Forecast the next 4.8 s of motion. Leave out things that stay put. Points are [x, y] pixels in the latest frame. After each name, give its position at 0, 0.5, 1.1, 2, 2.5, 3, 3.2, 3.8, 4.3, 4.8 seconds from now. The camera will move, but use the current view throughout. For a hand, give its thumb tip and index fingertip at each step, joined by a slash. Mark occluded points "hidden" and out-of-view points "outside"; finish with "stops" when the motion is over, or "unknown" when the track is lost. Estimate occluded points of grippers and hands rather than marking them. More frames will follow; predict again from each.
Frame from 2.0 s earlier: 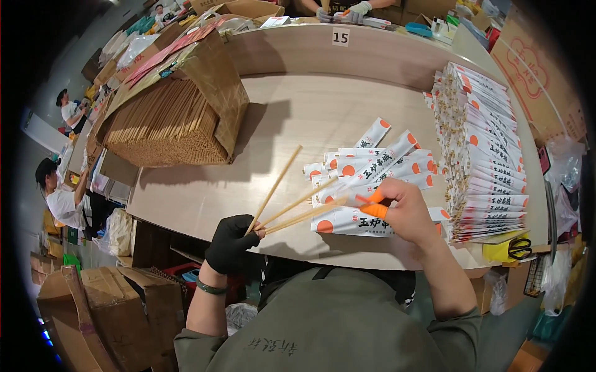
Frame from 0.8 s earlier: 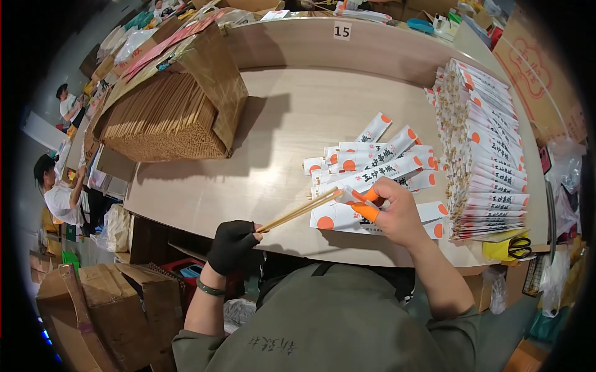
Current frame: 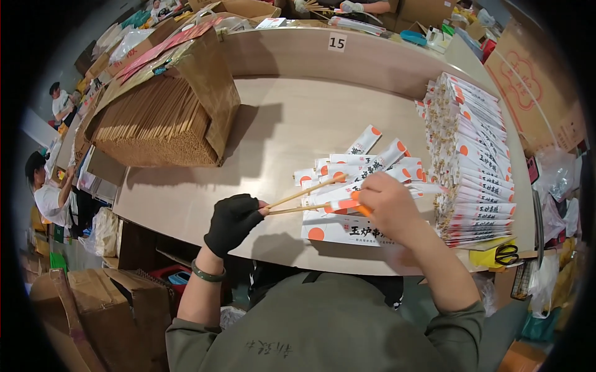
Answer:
bunch of sleeved chopsticks: [361, 171] [361, 171] [361, 171] [347, 115] [358, 119] stops
white and orange paper sleeve: [386, 195] [395, 191] [358, 166] hidden hidden hidden hidden hidden hidden hidden
left hand: [264, 212]/[263, 207] [258, 219]/[252, 211] [289, 160]/[291, 143] [161, 131]/[149, 126] [179, 116]/[159, 113] [181, 126]/[174, 117] [188, 105]/[179, 103] [260, 209]/[245, 194] [284, 241]/[285, 228] [277, 226]/[280, 213]
right hand: [359, 206]/[361, 200] [364, 201]/[370, 196] [322, 189]/[320, 181] [370, 144]/[365, 102] [152, 284]/[130, 290] [137, 322]/[106, 311] [210, 240]/[181, 234] [232, 219]/[242, 155] [239, 201]/[255, 160] [334, 249]/[335, 237]

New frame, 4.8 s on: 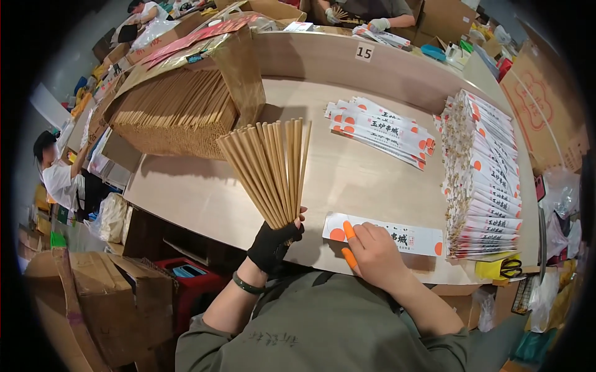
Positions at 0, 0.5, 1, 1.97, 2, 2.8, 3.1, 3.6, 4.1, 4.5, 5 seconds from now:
large bundle of wooden chopsticks: [272, 175] [270, 174] [254, 187] [261, 156] [260, 159] [283, 154] [271, 147] [254, 163] [258, 173] [253, 137] [262, 151]
white and orange paper sleeve: [386, 237] [387, 236] [403, 217] [382, 201] stops
white and orange paper sleeve: hidden hidden hidden [389, 234] [389, 234] [366, 224] [384, 179] stops
white and orange paper sleeve: hidden hidden hidden hidden hidden hidden [387, 234] [391, 234] [403, 215] [367, 214] [380, 190]
left hand: [299, 222]/[301, 210] [284, 218]/[284, 213] [264, 224]/[258, 217] [275, 203]/[277, 204] [273, 204]/[274, 205] [296, 213]/[297, 207] [284, 196]/[285, 193] [266, 208]/[265, 209] [262, 217]/[257, 216] [302, 199]/[300, 200] [273, 194]/[273, 196]
right hand: [352, 250]/[354, 238] [353, 245]/[355, 238] [369, 217]/[376, 218] [352, 246]/[354, 240] [352, 244]/[355, 239] [332, 234]/[332, 219] [352, 246]/[352, 232] [353, 238]/[359, 234] [372, 211]/[380, 213] [336, 220]/[338, 210] [354, 247]/[356, 241]

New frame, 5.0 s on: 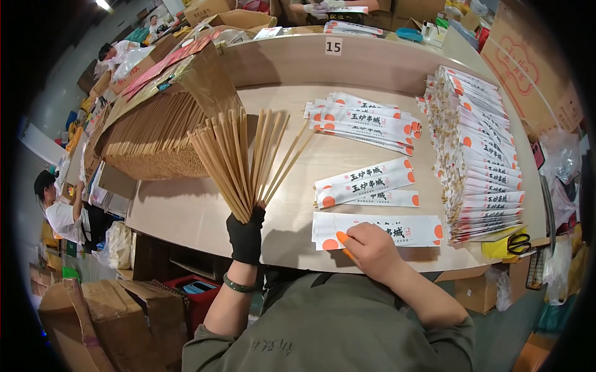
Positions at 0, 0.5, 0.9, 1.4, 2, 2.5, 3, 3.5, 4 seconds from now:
large bundle of wooden chopsticks: [244, 165] [240, 188] [243, 187] [240, 164] [237, 159] [247, 160] [244, 156] [245, 174] [241, 188]
white and orange paper sleeve: [379, 234] [393, 209] [391, 212] [370, 212] [429, 217] [414, 222] [381, 150] stops
left hand: [260, 205]/[261, 207] [255, 230]/[251, 228] [247, 231]/[242, 225] [269, 221]/[272, 215] [272, 203]/[269, 205] [299, 199]/[302, 196] [266, 194]/[266, 194] [264, 213]/[266, 216] [257, 227]/[254, 229]
right hand: [346, 247]/[347, 241] [358, 209]/[368, 210] [361, 217]/[367, 212] [338, 229]/[335, 222] [414, 201]/[417, 191] [393, 225]/[393, 218] [348, 239]/[341, 208] [350, 249]/[347, 240] [349, 228]/[357, 225]

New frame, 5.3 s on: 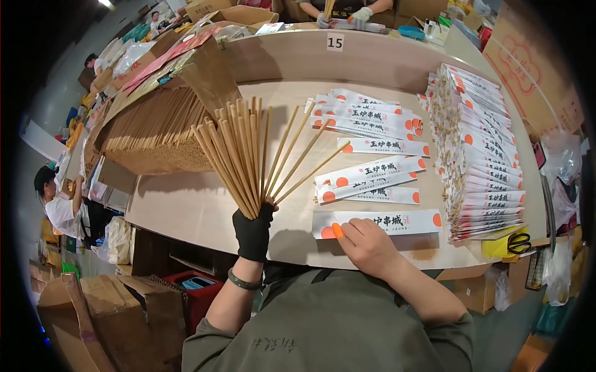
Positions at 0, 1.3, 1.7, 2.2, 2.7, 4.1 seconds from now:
large bundle of wooden chopsticks: [245, 158] [265, 144] [255, 162] [247, 179] [244, 146] [256, 164]
white and orange paper sleeve: [377, 223] [355, 199] [355, 192] stops
white and orange paper sleeve: hidden hidden [381, 223] [394, 205] [373, 171] [375, 161]
left hand: [269, 200]/[271, 201] [285, 196]/[284, 200] [272, 209]/[270, 212] [255, 227]/[251, 226] [270, 194]/[270, 201] [275, 215]/[275, 206]
right hand: [349, 244]/[342, 234] [335, 216]/[332, 208] [345, 242]/[347, 235] [360, 211]/[369, 209] [342, 227]/[339, 213] [341, 219]/[341, 211]

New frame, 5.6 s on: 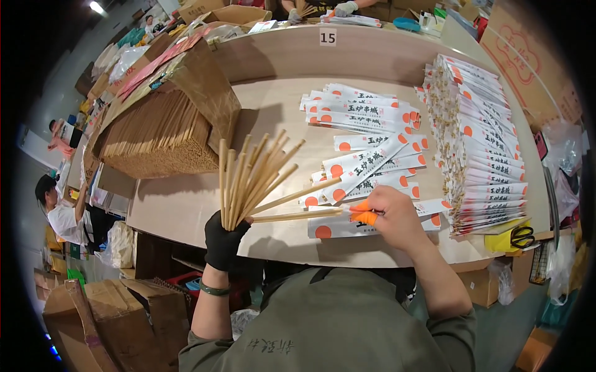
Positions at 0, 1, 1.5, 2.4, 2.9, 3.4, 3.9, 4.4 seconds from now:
large bundle of wooden chopsticks: [246, 181] [228, 168] [238, 176] [252, 176] [245, 179] [269, 192] [249, 166] [239, 179]
white and orange paper sleeve: [399, 208] [360, 164] [360, 164] hidden hidden hidden hidden hidden
white and orange paper sleeve: hidden [390, 215] [391, 212] [353, 157] stops
white and orange paper sleeve: hidden hidden hidden [375, 225] [383, 226] [391, 207] [376, 185] [376, 185]
white and orange paper sleeve: hidden hidden hidden hidden hidden hidden [377, 226] [396, 211]
left hand: [249, 220]/[244, 216] [253, 213]/[255, 213] [246, 222]/[245, 225] [266, 207]/[263, 202] [256, 215]/[257, 218] [259, 226]/[256, 220] [268, 205]/[270, 205] [255, 223]/[253, 227]
right hand: [358, 218]/[366, 211] [351, 221]/[359, 218] [361, 216]/[367, 211] [339, 238]/[336, 218] [346, 232]/[352, 229] [355, 217]/[358, 209] [346, 242]/[344, 234] [357, 214]/[368, 212]

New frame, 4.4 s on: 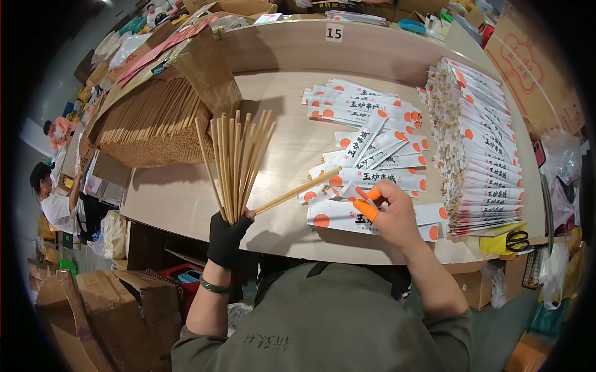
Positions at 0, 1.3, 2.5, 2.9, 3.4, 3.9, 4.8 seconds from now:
large bundle of wooden chopsticks: [236, 167] [249, 170] [247, 167] [252, 178] [240, 130] [253, 163] [255, 178]
white and orange paper sleeve: [395, 205] [365, 162] stops
white and orange paper sleeve: hidden [392, 208] [372, 171] [372, 171] hidden hidden hidden
white and orange paper sleeve: hidden hidden [385, 219] [396, 200] [354, 175] [379, 173] [379, 173]
white and orange paper sleeve: hidden hidden hidden hidden [373, 221] [380, 221] [397, 205]
left hand: [250, 213]/[248, 217] [253, 215]/[254, 217] [258, 209]/[261, 207] [252, 221]/[251, 219] [276, 178]/[287, 174] [262, 203]/[264, 204] [243, 220]/[243, 215]
right hand: [356, 207]/[366, 205] [354, 211]/[365, 210] [346, 224]/[353, 221] [359, 198]/[367, 200] [327, 202]/[325, 188] [342, 232]/[347, 227] [360, 215]/[363, 207]

